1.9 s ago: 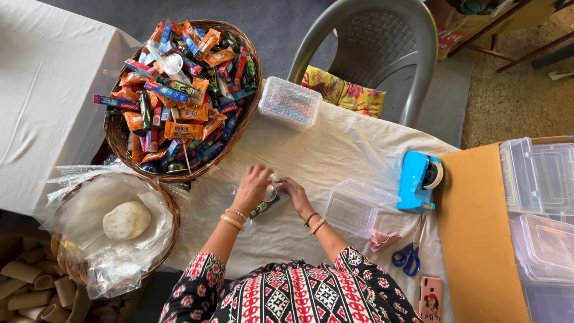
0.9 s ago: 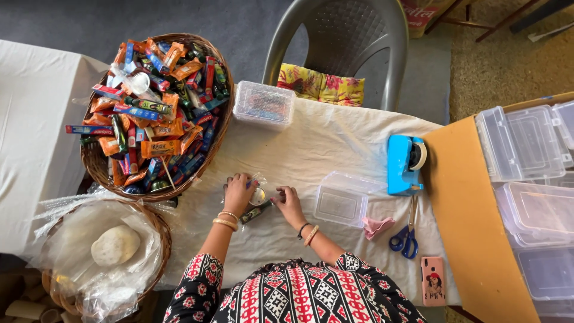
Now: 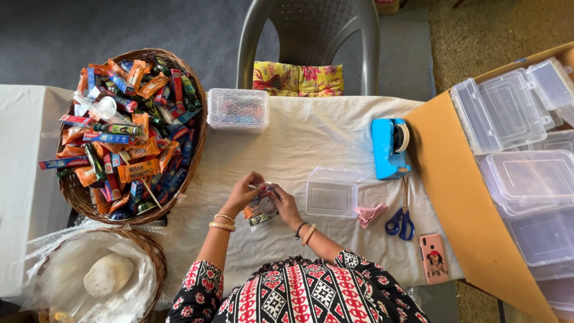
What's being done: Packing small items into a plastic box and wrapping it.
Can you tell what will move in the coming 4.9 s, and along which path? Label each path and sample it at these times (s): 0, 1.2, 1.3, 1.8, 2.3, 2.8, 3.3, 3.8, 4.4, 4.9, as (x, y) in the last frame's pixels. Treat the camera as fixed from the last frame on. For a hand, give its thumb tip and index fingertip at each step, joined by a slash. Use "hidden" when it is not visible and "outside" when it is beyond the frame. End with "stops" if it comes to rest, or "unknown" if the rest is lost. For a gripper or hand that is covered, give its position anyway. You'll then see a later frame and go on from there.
clear packet of small toiletries: (260, 207) (335, 196) (334, 195) (335, 195) (269, 190) stops
clear plastic box with hinged lid: (332, 195) (332, 195) (332, 195) (332, 195) (332, 195) (331, 193) (331, 194) (334, 197) (309, 196) (271, 189)
left hand: (264, 187)/(261, 181) (318, 210)/(323, 194) (317, 209)/(323, 193) (315, 209)/(324, 190) (317, 181)/(315, 157) (312, 218)/(316, 200) (308, 212)/(313, 206) (313, 211)/(312, 208) (286, 209)/(291, 202) (243, 256)/(240, 238)
right hand: (268, 193)/(265, 184) (342, 187)/(345, 182) (342, 187)/(344, 183) (332, 201)/(336, 185) (347, 201)/(348, 186) (381, 208)/(383, 201) (340, 217)/(346, 205) (343, 214)/(344, 206) (327, 197)/(332, 191) (314, 204)/(315, 191)

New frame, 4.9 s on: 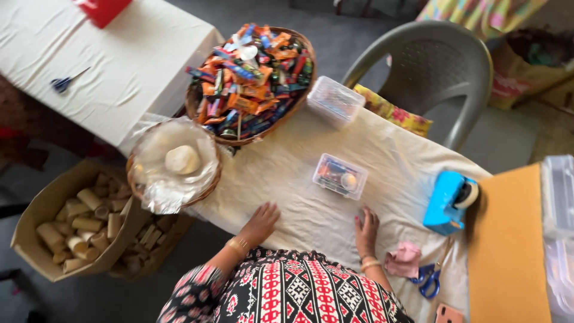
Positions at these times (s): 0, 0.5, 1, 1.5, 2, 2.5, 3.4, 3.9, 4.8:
round wicker basket with plastic bags and a stone: (174, 163) (174, 163) (195, 170) (203, 165) (248, 180) (303, 182) (297, 176) (276, 170) (214, 156)
sheet of bubble wrap: hidden hidden hidden hidden (100, 130) (100, 130) (149, 143) (137, 146) (159, 207)
left hand: (275, 227)/(280, 211) (188, 220)/(185, 215) (192, 207)/(188, 200) (187, 222)/(185, 205) (185, 173)/(177, 166) (220, 166)/(217, 157) (186, 157)/(202, 155) (150, 160)/(170, 154) (183, 203)/(191, 193)
right hand: (356, 217)/(363, 206) (356, 215)/(359, 210) (255, 185)/(254, 180) (236, 167)/(239, 157) (278, 191)/(274, 187) (334, 206)/(327, 205) (334, 198)/(325, 196) (314, 189)/(307, 184) (247, 168)/(256, 154)

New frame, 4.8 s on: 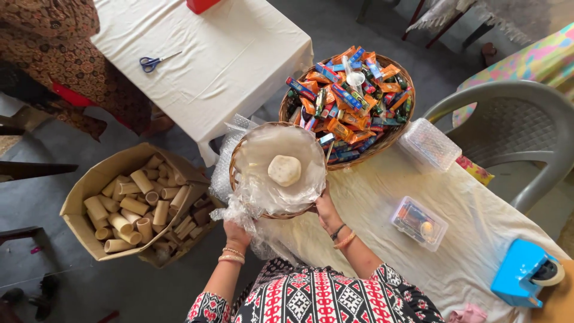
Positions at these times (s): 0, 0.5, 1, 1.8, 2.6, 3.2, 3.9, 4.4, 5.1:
clear packet of small toiletries: (418, 223) (418, 223) (418, 223) (418, 223) (418, 223) (418, 223) (404, 220) (399, 225) (449, 268)
clear plastic box with hinged lid: (419, 223) (419, 223) (419, 223) (419, 223) (419, 223) (419, 223) (404, 221) (399, 226) (449, 269)
round wicker basket with plastic bags and a stone: (278, 170) (271, 174) (272, 180) (259, 179) stops
sheet of bubble wrap: (251, 229) (251, 228) (248, 238) (438, 256) outside (531, 250) (433, 203) (435, 207) (455, 209)
left hand: (232, 208)/(241, 199) (233, 204)/(240, 197) (224, 212)/(233, 207) (330, 192)/(329, 187) (377, 221)/(373, 214) (360, 217)/(354, 212) (338, 199)/(334, 193) (333, 221)/(337, 201) (372, 259)/(378, 242)
right hand: (308, 190)/(317, 177) (305, 199)/(310, 182) (303, 195)/(308, 182) (350, 225)/(347, 200) (423, 233)/(419, 234) (421, 233)/(449, 226) (412, 223)/(433, 218) (403, 238)/(413, 241) (454, 292)/(453, 282)

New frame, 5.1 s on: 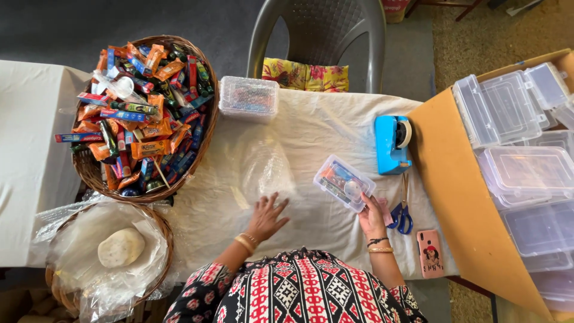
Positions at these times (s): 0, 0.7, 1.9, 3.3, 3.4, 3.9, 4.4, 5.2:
clear packet of small toiletries: (343, 184) (308, 179) (280, 185) (290, 165) stops
clear plastic box with hinged lid: (344, 184) (308, 179) (280, 187) (294, 166) (294, 166) (293, 166) stops
sheet of bubble wrap: (266, 175) (266, 183) (285, 181) (289, 183) (289, 183) (288, 183) (288, 182) (282, 182)
left hand: (289, 219)/(287, 199) (265, 204)/(253, 181) (271, 191)/(260, 178) (254, 209)/(255, 195) (259, 195)/(261, 176) (274, 181)/(283, 171) (278, 180)/(284, 170) (271, 185)/(284, 174)
right hand: (363, 194)/(361, 185) (326, 192)/(333, 179) (316, 181)/(320, 172) (303, 189)/(296, 172) (304, 187)/(296, 174) (304, 189)/(298, 178) (307, 186)/(300, 176) (309, 187)/(298, 176)

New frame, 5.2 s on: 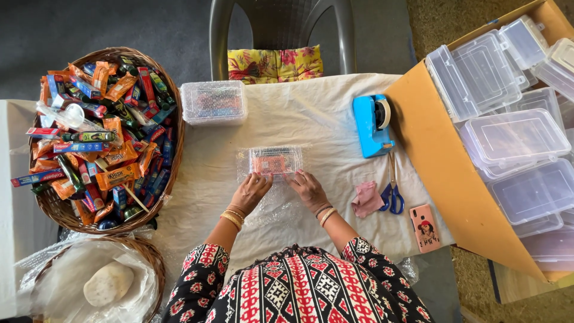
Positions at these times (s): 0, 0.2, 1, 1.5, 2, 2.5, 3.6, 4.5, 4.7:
left hand: (260, 188)/(271, 174) (259, 188)/(271, 175) (246, 156)/(240, 150) (242, 148)/(239, 144) (266, 140)/(263, 138) (270, 141)/(266, 143) (262, 144)/(257, 144) (248, 146)/(246, 146) (252, 144)/(248, 143)
right hand: (298, 183)/(285, 174) (297, 183)/(284, 175) (285, 166)/(285, 148) (292, 171)/(280, 144) (290, 142)/(290, 138) (289, 141)/(289, 141) (299, 140)/(302, 141) (308, 141)/(309, 139) (311, 142)/(311, 142)

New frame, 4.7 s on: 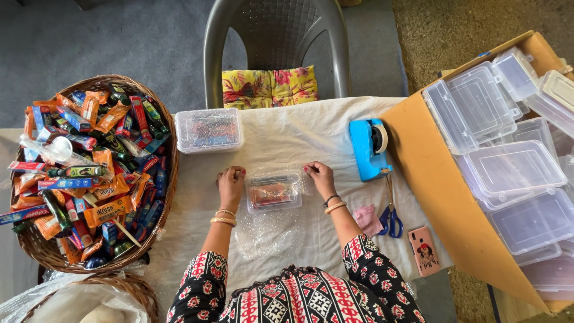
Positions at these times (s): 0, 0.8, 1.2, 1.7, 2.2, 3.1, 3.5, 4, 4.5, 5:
sheet of bubble wrap: (272, 208) (271, 205) (266, 207) (267, 211) (265, 209) (262, 192) stops
left hand: (244, 171)/(240, 170) (261, 198)/(262, 186) (261, 207)/(263, 191) (256, 218)/(266, 202) (260, 212)/(266, 198) (256, 202)/(250, 185) (239, 183)/(235, 179) (268, 187)/(262, 166) (268, 187)/(260, 176) (268, 187)/(260, 173)
right hand: (304, 167)/(304, 166) (284, 194)/(284, 179) (290, 199)/(286, 194) (290, 212)/(285, 203) (278, 256)/(277, 237) (282, 178)/(282, 173) (285, 173)/(287, 171) (286, 172)/(288, 171) (286, 171)/(289, 166) (287, 176)/(293, 167)

